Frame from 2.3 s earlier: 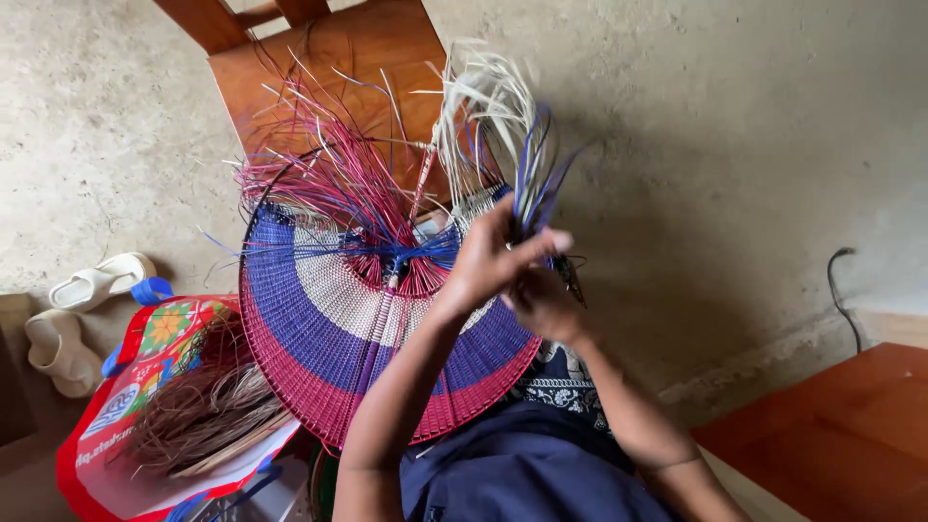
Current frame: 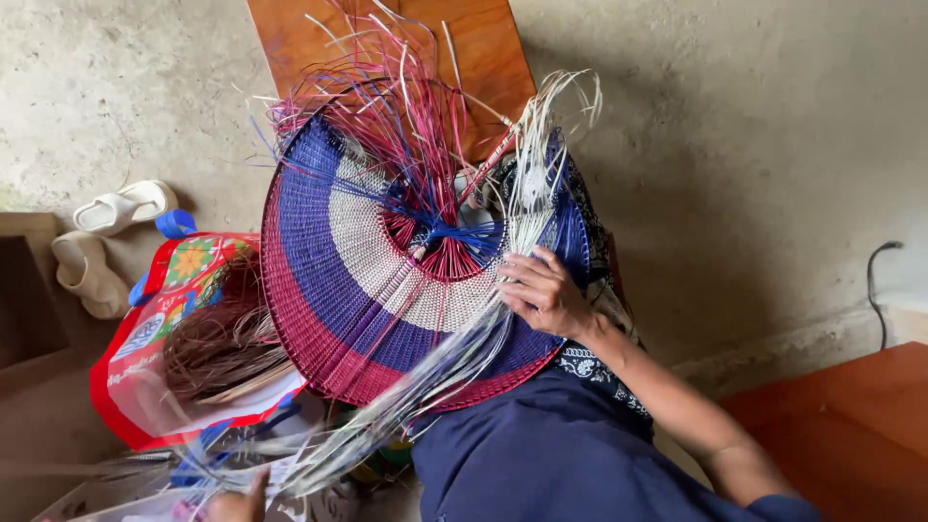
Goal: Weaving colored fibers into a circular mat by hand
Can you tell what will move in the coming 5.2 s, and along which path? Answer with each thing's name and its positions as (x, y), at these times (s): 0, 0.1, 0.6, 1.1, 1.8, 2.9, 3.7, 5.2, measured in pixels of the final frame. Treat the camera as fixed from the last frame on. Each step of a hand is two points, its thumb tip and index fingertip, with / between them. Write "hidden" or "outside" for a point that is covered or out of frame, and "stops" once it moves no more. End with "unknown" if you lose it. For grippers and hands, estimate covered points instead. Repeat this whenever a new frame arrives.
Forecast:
circular woven mat with loose fiber ends: (432, 258) (427, 256) (425, 255) (436, 238) (449, 223) (444, 223) (437, 226) (442, 211)
left hand: (272, 455)/(238, 478) (254, 443)/(197, 465) (530, 196)/(507, 190) (492, 50)/(484, 71) (568, 190)/(564, 184) (568, 176)/(567, 172) (552, 162)/(546, 165) (582, 174)/(566, 174)
right hand: (500, 297)/(498, 291) (500, 297)/(497, 291) (586, 215)/(590, 207) (581, 222)/(586, 218) (582, 222)/(576, 213) (577, 222)/(577, 211) (583, 204)/(578, 218) (590, 182)/(574, 192)

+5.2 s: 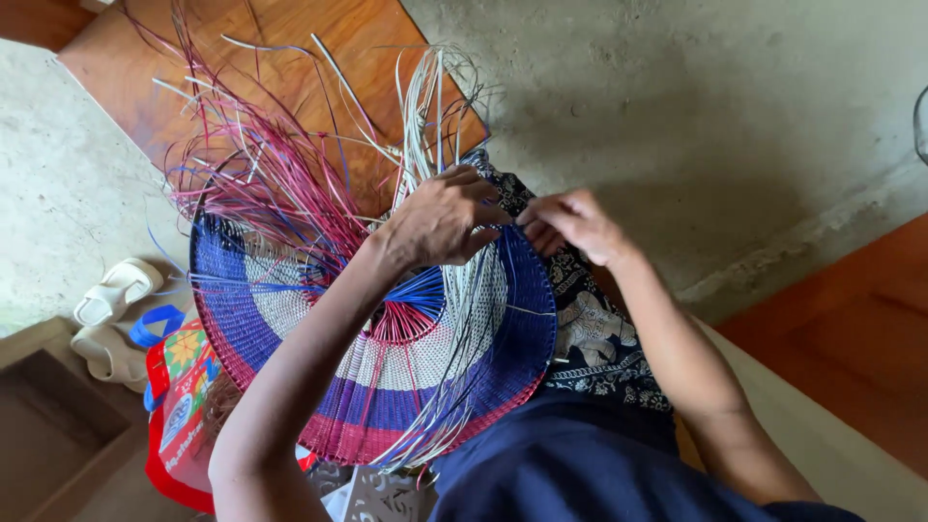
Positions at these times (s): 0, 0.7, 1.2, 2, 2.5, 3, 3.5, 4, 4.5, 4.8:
circular woven mat with loose fiber ends: (374, 307) (361, 306) (360, 306) (359, 303) (359, 304) (359, 304) (358, 305) stops
blue fiber strand: (510, 222) (476, 208) (474, 209) (335, 278) (370, 242) (366, 207) (364, 214) (341, 273) (349, 307) (363, 300)
left hand: (512, 233)/(497, 228) (477, 206)/(477, 191) (480, 211)/(473, 203) (486, 230)/(478, 214) (492, 224)/(475, 210) (478, 211)/(456, 199) (486, 217)/(471, 203) (476, 216)/(472, 204) (490, 227)/(476, 213) (485, 219)/(468, 205)
right hand: (536, 204)/(522, 215) (486, 205)/(484, 212) (491, 197)/(486, 202) (408, 301)/(404, 310) (501, 238)/(487, 216) (512, 224)/(504, 226) (511, 185)/(503, 193) (382, 356)/(369, 367) (505, 243)/(494, 224) (511, 211)/(508, 221)

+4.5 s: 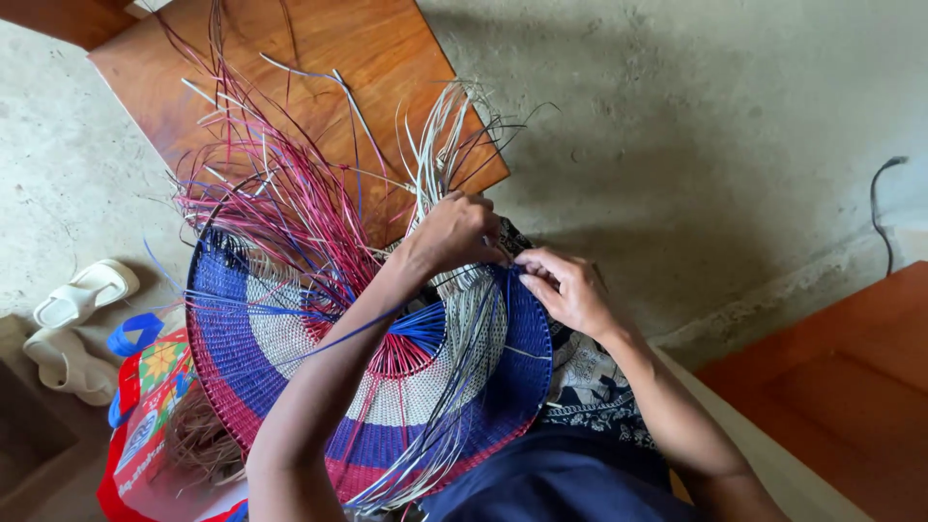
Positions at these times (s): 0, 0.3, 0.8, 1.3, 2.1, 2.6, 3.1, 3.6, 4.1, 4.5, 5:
blue fiber strand: (362, 328) (374, 322) (562, 210) (437, 256) (585, 163) (473, 289) (448, 296) (444, 268) (443, 281) (345, 364) (458, 288)
left hand: (507, 261)/(494, 245) (502, 252)/(487, 238) (514, 245)/(488, 242) (506, 244)/(496, 230) (518, 274)/(513, 268) (442, 318)/(443, 317) (438, 306)/(439, 297) (428, 271)/(422, 272) (429, 301)/(429, 300) (232, 456)/(234, 451) (406, 321)/(406, 323)
right hand: (524, 278)/(516, 259) (527, 247)/(522, 256) (539, 237)/(538, 253) (508, 241)/(520, 267) (523, 282)/(523, 248) (527, 269)/(519, 253) (472, 278)/(461, 273) (462, 260)/(463, 268) (468, 282)/(455, 275) (473, 286)/(458, 267) (544, 240)/(534, 224)

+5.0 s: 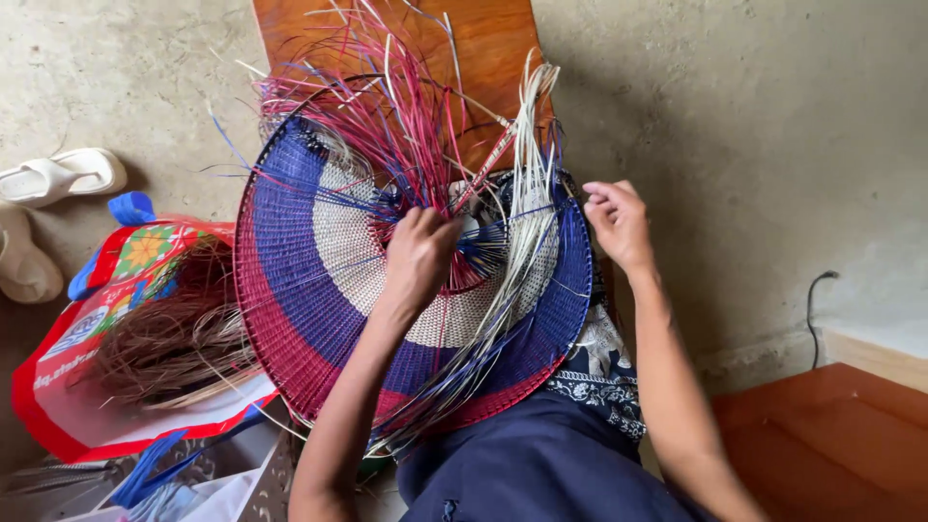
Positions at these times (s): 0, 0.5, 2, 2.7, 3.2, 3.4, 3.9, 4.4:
circular woven mat with loose fiber ends: (415, 246) (418, 248) (429, 259) (423, 262) (425, 261) (427, 258) (432, 258) (434, 235)
blue fiber strand: (515, 216) (527, 215) (506, 237) (440, 252) (432, 256) (433, 255) (446, 255) (445, 252)
left hand: (457, 235)/(454, 239) (496, 231)/(484, 227) (429, 265)/(420, 261) (432, 259)/(419, 264) (431, 272)/(430, 267) (433, 268)/(430, 267) (432, 271)/(430, 267) (442, 276)/(431, 262)
right hand: (590, 204)/(586, 186) (583, 222)/(576, 195) (598, 228)/(599, 206) (452, 270)/(433, 265) (452, 269)/(434, 263) (452, 270)/(435, 258) (457, 290)/(443, 267) (466, 290)/(452, 251)

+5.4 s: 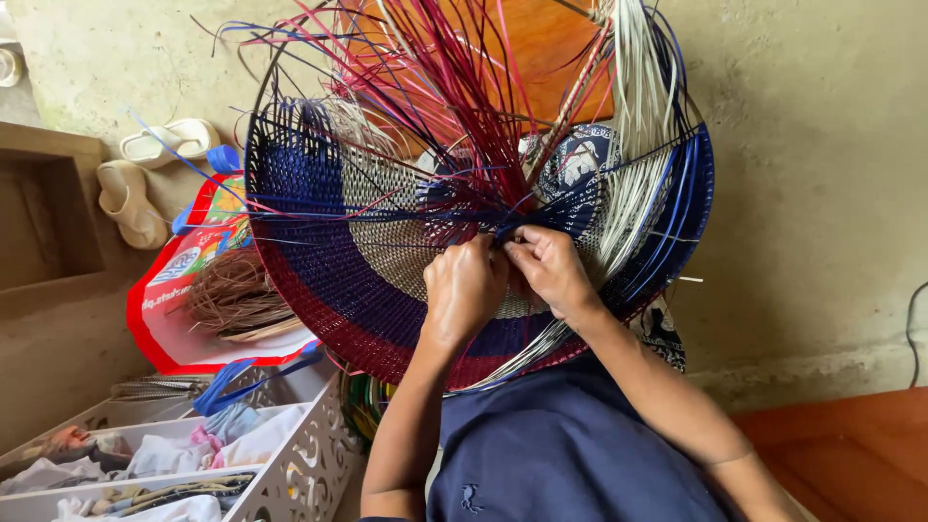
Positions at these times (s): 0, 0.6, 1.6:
blue fiber strand: (503, 232) (505, 221) (515, 190)
left hand: (504, 252)/(493, 249) (499, 248)/(492, 237) (489, 213)/(488, 200)
right hand: (506, 250)/(500, 238) (514, 244)/(510, 243) (549, 215)/(549, 219)

